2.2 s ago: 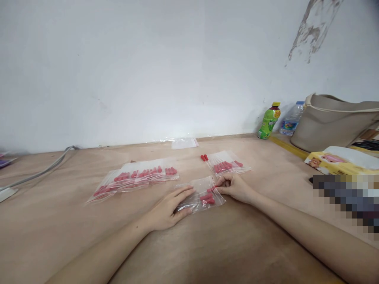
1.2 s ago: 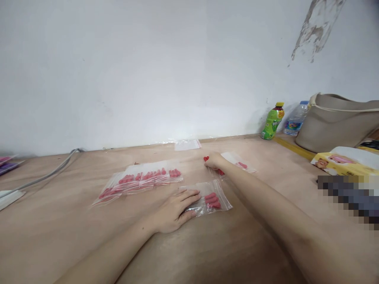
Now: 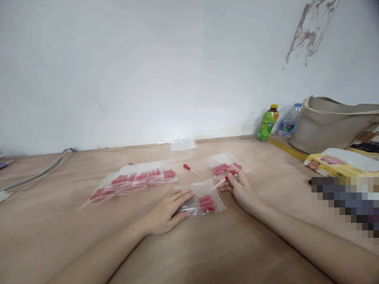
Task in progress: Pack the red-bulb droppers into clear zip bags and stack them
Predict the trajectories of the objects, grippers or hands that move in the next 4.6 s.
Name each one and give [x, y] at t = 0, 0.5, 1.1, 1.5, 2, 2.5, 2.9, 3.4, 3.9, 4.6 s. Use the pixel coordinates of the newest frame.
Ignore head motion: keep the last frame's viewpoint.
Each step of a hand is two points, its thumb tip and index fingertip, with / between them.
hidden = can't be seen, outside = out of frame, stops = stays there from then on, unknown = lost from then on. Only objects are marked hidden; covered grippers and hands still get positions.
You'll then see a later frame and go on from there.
red-bulb dropper: [225, 178] [214, 191] [201, 194] [198, 196] [198, 196] [198, 196] hidden hidden hidden hidden
red-bulb dropper: [192, 170] [192, 170] [192, 170] [192, 170] [194, 165] [232, 173] [216, 186] [210, 189] [205, 191] [205, 189]
right hand: [228, 173]/[230, 172] [219, 192]/[219, 188] [211, 188]/[210, 190] [213, 179]/[211, 181] [194, 169]/[193, 161] [230, 170]/[235, 164] [224, 185]/[222, 184] [216, 189]/[209, 187] [209, 189]/[211, 192] [209, 192]/[205, 197]

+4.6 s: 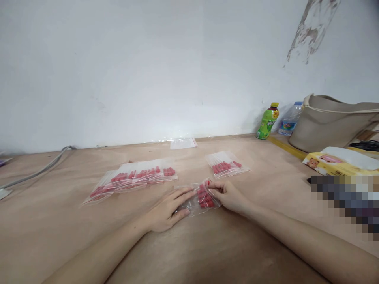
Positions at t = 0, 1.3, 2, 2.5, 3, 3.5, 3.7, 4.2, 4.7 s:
clear zip bag of droppers: [199, 198] [201, 197] [209, 158] [180, 168] [182, 168] hidden hidden hidden hidden
clear zip bag of droppers: [219, 164] [219, 164] [219, 164] [219, 164] [205, 165] [187, 166] [187, 167] [186, 167] [170, 170]
clear zip bag of droppers: [236, 163] [236, 163] [236, 163] [236, 163] [236, 163] [236, 163] [222, 160] [205, 164] [196, 171]
pile of bagged droppers: [123, 179] [123, 179] [123, 179] [123, 179] [123, 179] [123, 179] [123, 179] [123, 179] [107, 182]
left hand: [187, 211]/[198, 193] [188, 211]/[197, 194] [186, 207]/[193, 189] [187, 208]/[196, 196] [187, 208]/[196, 196] [188, 208]/[196, 196] [186, 208]/[196, 197] [196, 182]/[197, 170] [176, 187]/[179, 174]
right hand: [208, 190]/[204, 195] [213, 185]/[217, 187] [220, 157]/[219, 159] [193, 173]/[195, 176] [203, 176]/[206, 163] [192, 168]/[193, 159] [217, 160]/[218, 159] [201, 169]/[202, 164] [199, 188]/[195, 172]

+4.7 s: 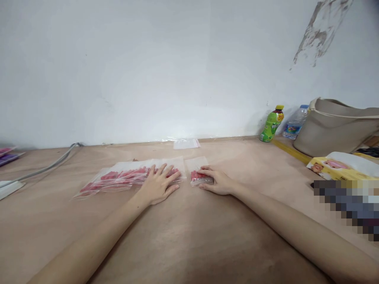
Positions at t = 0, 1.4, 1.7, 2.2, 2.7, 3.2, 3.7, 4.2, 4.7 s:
clear zip bag of droppers: [199, 171] [200, 170] [200, 170] [200, 170] [200, 169] [201, 170] [202, 170] [205, 172] [216, 170]
left hand: [178, 186]/[182, 174] [190, 181]/[190, 183] [190, 181]/[189, 183] [189, 180]/[190, 179] [189, 180]/[190, 180] [189, 180]/[190, 181] [190, 181]/[190, 182] [189, 186]/[186, 174] [185, 186]/[181, 175]
right hand: [201, 188]/[197, 172] [214, 178]/[213, 179] [216, 177]/[214, 180] [206, 180]/[206, 180] [196, 179]/[197, 181] [202, 177]/[205, 180] [217, 178]/[219, 181] [216, 190]/[215, 177] [214, 185]/[208, 174]

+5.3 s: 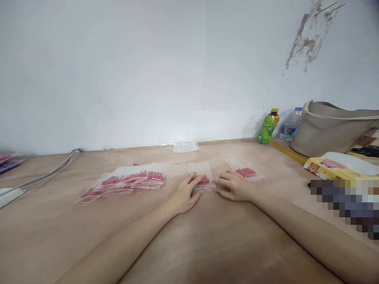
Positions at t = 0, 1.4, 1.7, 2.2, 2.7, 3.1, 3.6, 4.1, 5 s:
clear zip bag of droppers: hidden hidden hidden hidden hidden hidden hidden [157, 175] [176, 174]
clear zip bag of droppers: [201, 176] [199, 174] [197, 172] [197, 173] [198, 174] [199, 175] [201, 175] [216, 170] [240, 170]
left hand: [200, 191]/[203, 175] [198, 193]/[204, 181] [206, 184]/[209, 184] [207, 182]/[205, 186] [193, 186]/[194, 187] [188, 184]/[186, 188] [193, 187]/[190, 186] [170, 183]/[166, 173] [184, 182]/[190, 178]
right hand: [218, 190]/[212, 182] [214, 181]/[214, 184] [212, 182]/[213, 185] [211, 182]/[212, 184] [213, 181]/[214, 184] [214, 181]/[215, 183] [209, 183]/[203, 181] [229, 178]/[219, 172] [210, 190]/[207, 183]

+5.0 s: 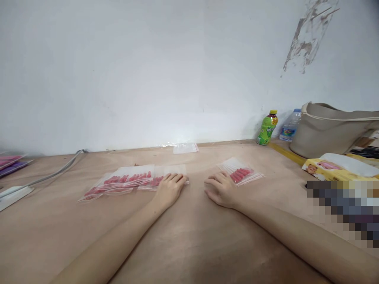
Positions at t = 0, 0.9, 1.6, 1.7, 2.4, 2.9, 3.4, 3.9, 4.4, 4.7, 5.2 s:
clear zip bag of droppers: [175, 175] [192, 175] [192, 175] [192, 174] [192, 173] [194, 175] [195, 176] [212, 171] [230, 171] [231, 170] [233, 171]
clear zip bag of droppers: [235, 172] [235, 172] [235, 172] [235, 172] [235, 172] [235, 172] [235, 172] [235, 172] [252, 170] stops
clear zip bag of droppers: hidden [156, 181] [156, 181] [156, 181] [156, 181] [156, 181] [156, 181] [156, 182] [158, 182] [181, 177] [191, 175]
left hand: [183, 183]/[189, 179] [187, 187]/[191, 183] [199, 184]/[201, 185] [198, 183]/[201, 185] [202, 183]/[201, 187] [188, 185]/[189, 186] [185, 186]/[186, 187] [173, 190]/[174, 185] [168, 192]/[168, 182] [191, 190]/[193, 179] [189, 187]/[192, 179]
right hand: [208, 190]/[205, 184] [207, 184]/[206, 186] [208, 181]/[207, 183] [207, 182]/[206, 183] [206, 183]/[206, 185] [208, 181]/[208, 183] [206, 186]/[204, 181] [222, 175]/[217, 174] [244, 177]/[241, 175] [224, 190]/[223, 180] [205, 189]/[200, 180]

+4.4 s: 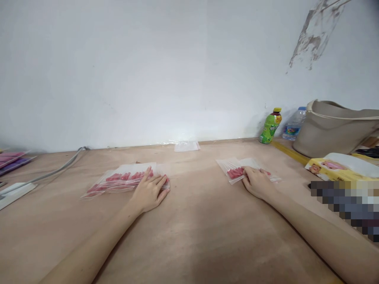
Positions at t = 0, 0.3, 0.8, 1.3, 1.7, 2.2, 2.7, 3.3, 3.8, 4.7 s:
clear zip bag of droppers: [159, 180] [183, 175] [193, 174] [194, 172] [195, 172] [195, 172] [194, 172] [193, 171] [193, 172] [193, 174]
left hand: [169, 190]/[170, 180] [192, 188]/[194, 177] [190, 185]/[193, 177] [191, 184]/[195, 180] [189, 182]/[190, 183] [195, 182]/[195, 184] [197, 180]/[197, 182] [202, 180]/[203, 181] [193, 181]/[193, 183] [183, 185]/[180, 187]
right hand: [246, 176]/[243, 173] [225, 189]/[225, 178] [206, 187]/[202, 179] [208, 181]/[207, 183] [209, 182]/[209, 183] [209, 179]/[210, 183] [207, 180]/[209, 182] [207, 180]/[207, 181] [208, 179]/[208, 181] [204, 187]/[203, 180]

